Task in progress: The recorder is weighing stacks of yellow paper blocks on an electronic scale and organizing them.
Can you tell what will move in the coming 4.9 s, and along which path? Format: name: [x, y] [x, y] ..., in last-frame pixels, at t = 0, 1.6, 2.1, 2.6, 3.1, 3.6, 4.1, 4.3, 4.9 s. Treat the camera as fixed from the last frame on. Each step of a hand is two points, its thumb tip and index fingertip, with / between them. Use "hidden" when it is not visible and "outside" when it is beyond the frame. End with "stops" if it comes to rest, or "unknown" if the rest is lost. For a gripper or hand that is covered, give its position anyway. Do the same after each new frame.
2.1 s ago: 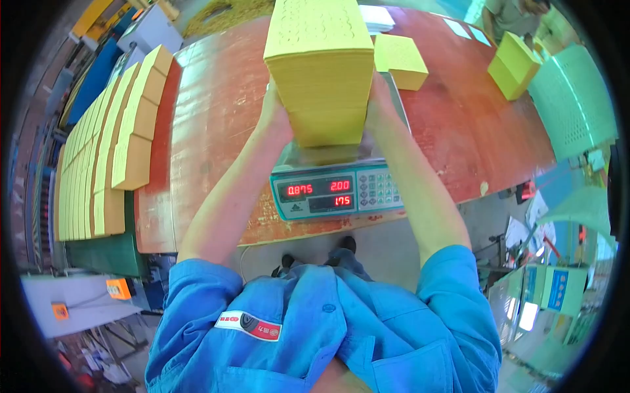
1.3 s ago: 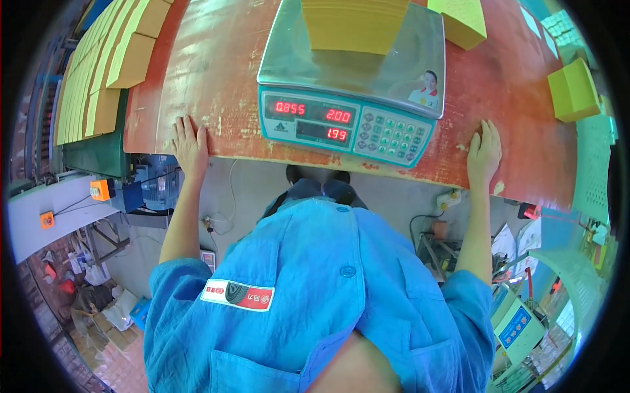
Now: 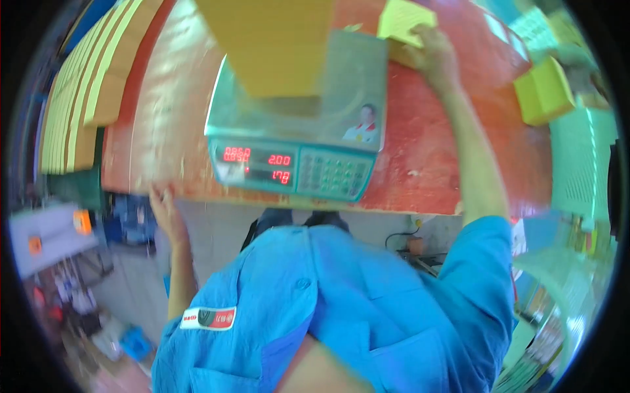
thin bundle of yellow paper sheets: [407, 22] [419, 26] [452, 34] [447, 171] outside outside outside hidden hidden
left hand: [167, 191]/[155, 183] [208, 231]/[199, 230] [269, 197]/[304, 181] [429, 177]/[437, 166] unknown
right hand: [414, 46]/[419, 36] [420, 39]/[419, 38] [473, 55]/[469, 48] [474, 207]/[481, 186] outside outside outside [453, 53]/[457, 43] [451, 134]/[456, 122]

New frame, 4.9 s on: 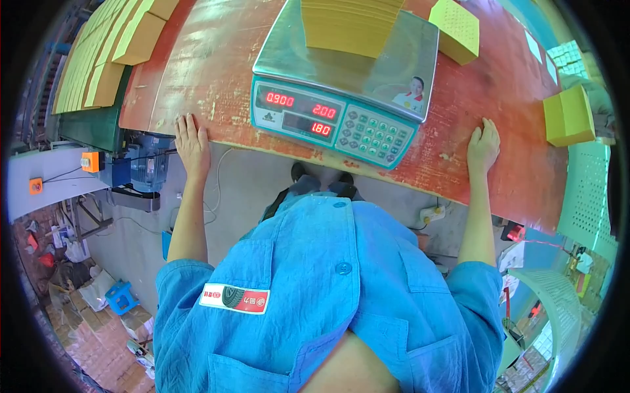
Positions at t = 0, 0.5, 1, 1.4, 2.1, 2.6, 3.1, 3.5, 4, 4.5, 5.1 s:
tall yellow paper stack: [349, 25] [349, 25] outside outside [529, 102] [557, 98] stops
yellow paper block: [138, 39] [138, 39] [138, 39] [138, 39] [138, 39] [138, 39] [138, 39] [138, 39] [149, 43] [175, 96] [176, 121]
yellow paper block: [159, 6] [159, 6] [159, 6] [159, 6] [159, 6] [159, 6] [159, 6] [159, 6] outside [198, 21] [210, 51]
left hand: [200, 130]/[187, 116] [192, 78]/[187, 72] outside outside [526, 68]/[516, 72] [561, 78]/[544, 78] [473, 4]/outside [132, 26]/[116, 30] [168, 4]/outside [208, 43]/[186, 19] [187, 133]/[161, 97]
right hand: [479, 128]/[485, 118] [485, 115]/[489, 106] outside [364, 118]/[348, 107] [518, 142]/[503, 136] [533, 156]/[535, 152] [544, 153]/[543, 147] [272, 102]/[259, 86] [214, 123]/[210, 117] [213, 161]/[209, 157] [209, 147]/[207, 140]

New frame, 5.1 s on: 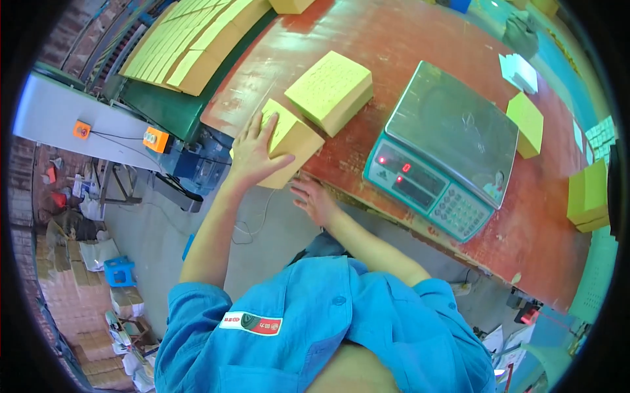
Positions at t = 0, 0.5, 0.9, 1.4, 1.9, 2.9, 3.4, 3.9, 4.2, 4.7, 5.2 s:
yellow paper block: [279, 145] [296, 163] [455, 112] [438, 99] [446, 143] stops
yellow paper block: [331, 92] [331, 92] [331, 92] [341, 96] [281, 127] [488, 73] [488, 85] [488, 96] stops
left hand: [291, 162]/[274, 117] [265, 161]/[282, 147] [404, 94]/[448, 105] [328, 120]/[327, 77] [240, 146]/[247, 142] [465, 18]/[465, 32] [470, 43]/[462, 51] [379, 60]/[395, 63] [264, 137]/[280, 135] [263, 238]/[278, 235] [269, 223]/[284, 221]
right hand: [301, 182]/[296, 174] [315, 218]/[321, 182] [465, 137]/[481, 101] [405, 111]/[417, 64] [293, 129]/[307, 110] [517, 81]/[501, 83] [502, 95]/[493, 91] [512, 124]/[507, 116] [532, 143]/[535, 136] [525, 139]/[529, 136] [530, 135]/[532, 134]

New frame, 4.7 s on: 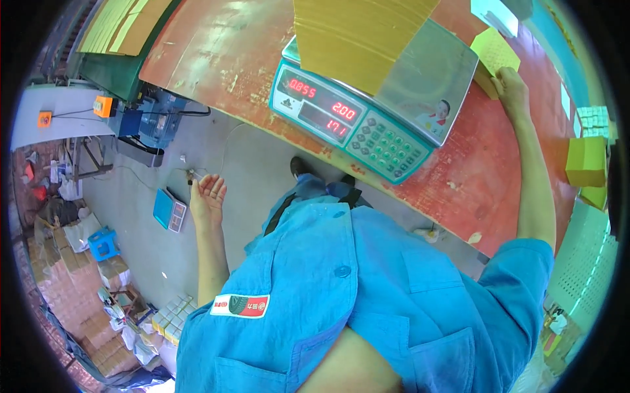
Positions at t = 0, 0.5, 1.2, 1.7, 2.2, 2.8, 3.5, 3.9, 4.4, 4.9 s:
yellow paper block: [346, 64] [346, 64] [346, 64] [346, 64] [346, 64] [346, 64] [346, 64] [346, 64] [357, 50] [503, 151]
yellow paper block: [359, 20] [359, 20] [359, 20] [359, 20] [359, 20] [359, 20] [359, 20] [359, 20] outside [534, 96]
thin bundle of yellow paper sheets: [495, 52] [501, 54] [499, 167] hidden outside outside hidden hidden hidden hidden
left hand: [193, 180]/[208, 175] [194, 164]/[211, 161] [496, 165]/[502, 155] unknown
right hand: [495, 79]/[500, 76] [500, 75]/[503, 74] [507, 227]/[535, 202] unknown

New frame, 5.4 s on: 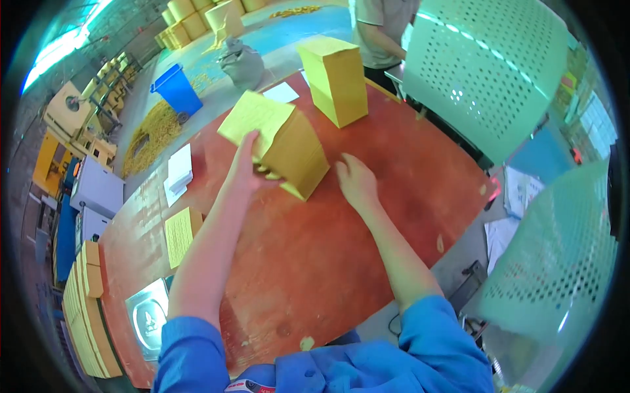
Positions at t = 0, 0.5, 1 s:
yellow paper block: [297, 167] [332, 111] [235, 178]
yellow paper block: [268, 133] [300, 90] [218, 151]
left hand: [258, 132]/[264, 143] [296, 81]/[286, 90] [113, 317]/[108, 317]
right hand: [342, 169]/[346, 161] [384, 169]/[381, 164] [245, 210]/[238, 194]

